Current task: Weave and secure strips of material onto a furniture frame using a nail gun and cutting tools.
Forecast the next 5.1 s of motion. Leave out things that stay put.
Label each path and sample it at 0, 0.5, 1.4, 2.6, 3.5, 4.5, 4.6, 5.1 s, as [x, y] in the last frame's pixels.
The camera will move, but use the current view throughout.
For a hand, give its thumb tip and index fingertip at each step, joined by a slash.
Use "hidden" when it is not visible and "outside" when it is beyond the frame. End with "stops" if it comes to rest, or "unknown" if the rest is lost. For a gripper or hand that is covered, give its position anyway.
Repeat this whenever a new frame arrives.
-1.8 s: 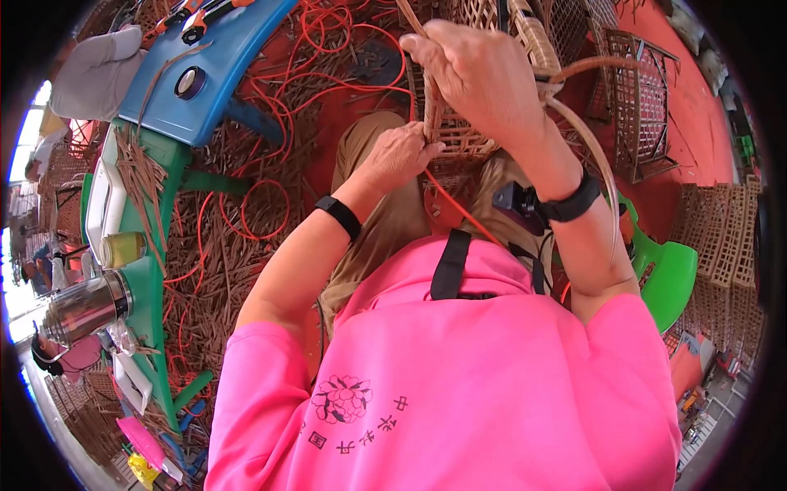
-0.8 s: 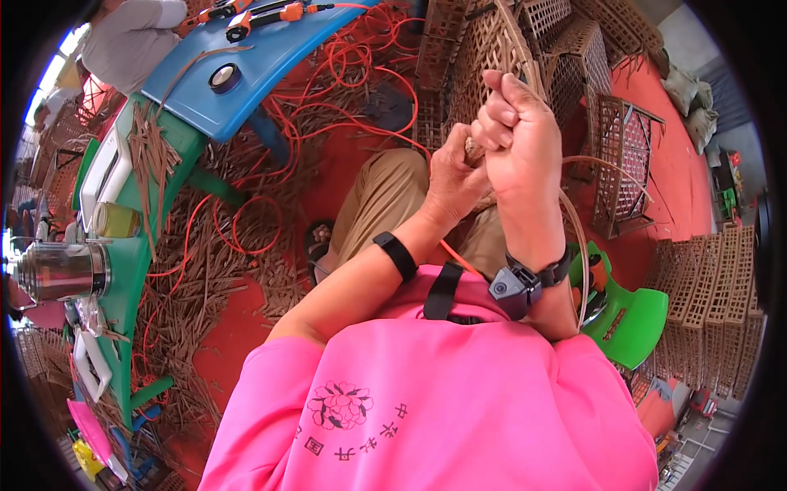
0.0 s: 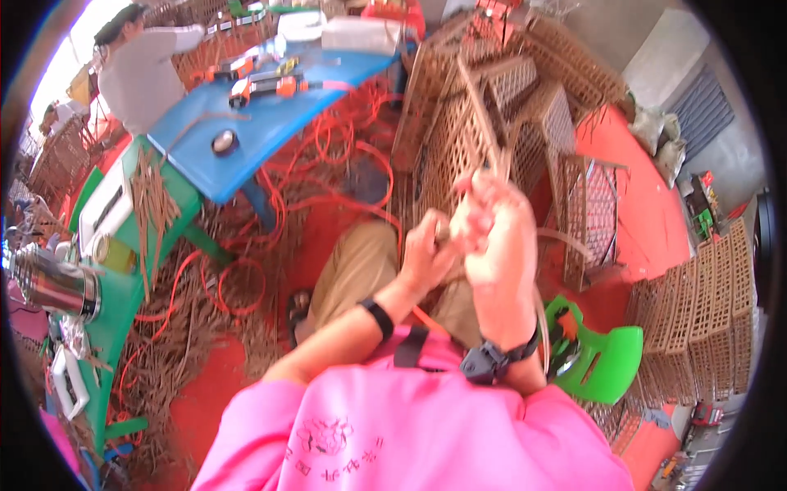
woven wicker furniture frame: [462, 150] [443, 165] [443, 182] [445, 184] [446, 185] [439, 203] [439, 203] [453, 220]
brown weaving strip: [473, 203] [462, 192] [439, 277] [444, 279] [442, 279] [441, 174] [452, 171] [438, 190]
left hand: [462, 238]/[446, 227] [458, 252]/[439, 235] [409, 268]/[416, 238] [418, 252]/[420, 225] [423, 239]/[425, 219] [455, 103]/[437, 116] [472, 108]/[454, 117] [437, 240]/[418, 216]
right hand: [479, 177]/[462, 181] [474, 180]/[444, 178] [443, 275]/[439, 291] [445, 256]/[440, 278] [441, 247]/[435, 266] [462, 183]/[468, 163] [453, 177]/[452, 165] [433, 177]/[425, 188]

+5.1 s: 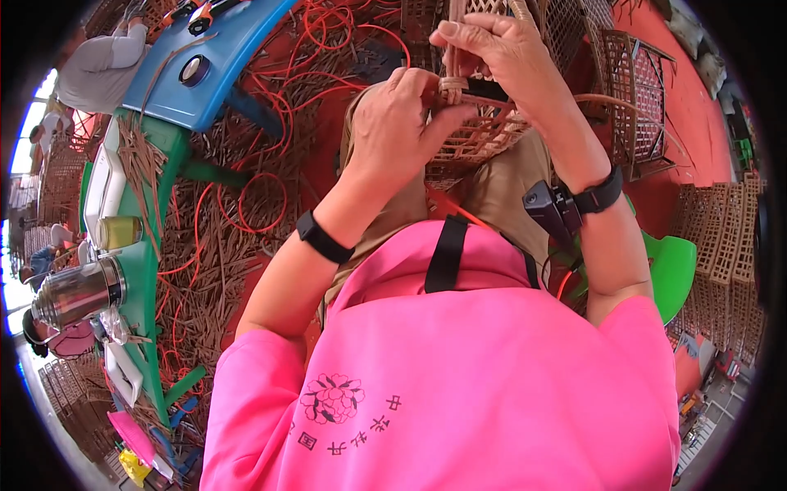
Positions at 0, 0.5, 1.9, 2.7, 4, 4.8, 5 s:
woven wicker furniture frame: [482, 80] [489, 92] [453, 116] [441, 120] [444, 112] [452, 103] [450, 102]
brown weaving strip: [454, 43] [449, 38] [433, 44] [434, 55] [436, 51] [434, 39] [432, 42]
left hand: [464, 110]/[433, 81] [459, 116]/[432, 87] [421, 152]/[423, 127] [425, 160]/[411, 147] [415, 168]/[404, 158] [421, 145]/[406, 132] [421, 147]/[407, 134]
right hand: [444, 26]/[437, 44] [441, 22]/[441, 38] [427, 13]/[448, 34] [430, 12]/[453, 36] [430, 16]/[458, 45] [430, 21]/[446, 32] [420, 24]/[434, 35]

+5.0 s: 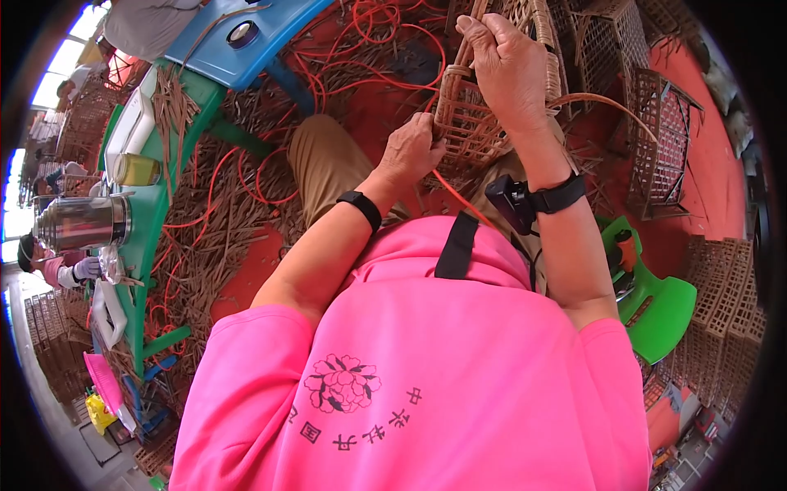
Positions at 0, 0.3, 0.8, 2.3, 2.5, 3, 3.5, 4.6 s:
woven wicker furniture frame: [477, 98] [479, 102] [514, 44] [478, 35] [463, 24] stops
brown weaving strip: [469, 39] [475, 41] [483, 9] [511, 48] stops
left hand: [444, 142]/[433, 127] [455, 139]/[440, 125] [453, 141]/[443, 142] [458, 148]/[450, 138] [447, 118]/[449, 120] [461, 107]/[458, 113] [380, 233]/[355, 221] [533, 427]/[536, 396]
right hand: [460, 22]/[472, 35] [466, 24]/[475, 37] [467, 20]/[458, 19] [518, 23]/[505, 22] stops

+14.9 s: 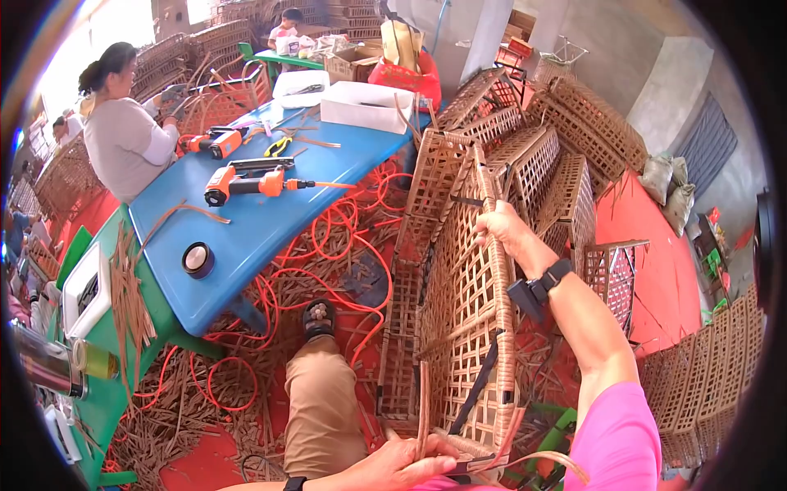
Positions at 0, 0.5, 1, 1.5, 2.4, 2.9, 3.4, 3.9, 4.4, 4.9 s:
woven wicker furniture frame: [457, 301] [446, 335] [445, 359] [444, 385] [451, 339] [428, 347] [417, 344] [415, 340] [438, 394] [446, 376]
brown weaving strip: [424, 405] [406, 477] [409, 422] [386, 447] [378, 437] [370, 438] [367, 440] [369, 440] [384, 445] [376, 446]
pink-handled cutting shears: hidden hidden hidden hidden hidden hidden hidden hidden [627, 431] [594, 431]
left hand: [449, 470]/[452, 454] outside [409, 466]/[412, 461] [394, 467]/[389, 465] [379, 463]/[377, 461] [370, 461]/[364, 464] [365, 462]/[359, 467] [367, 465]/[360, 466] [382, 463]/[373, 465] [377, 459]/[366, 457]
right hand: [475, 226]/[479, 217] [487, 225]/[490, 195] [492, 196]/[496, 180] [501, 241]/[528, 198] [519, 339]/[545, 297] [547, 476]/[556, 471] [572, 464]/[567, 468] [573, 462]/[569, 468] [612, 446]/[608, 450] [587, 470]/[590, 436]

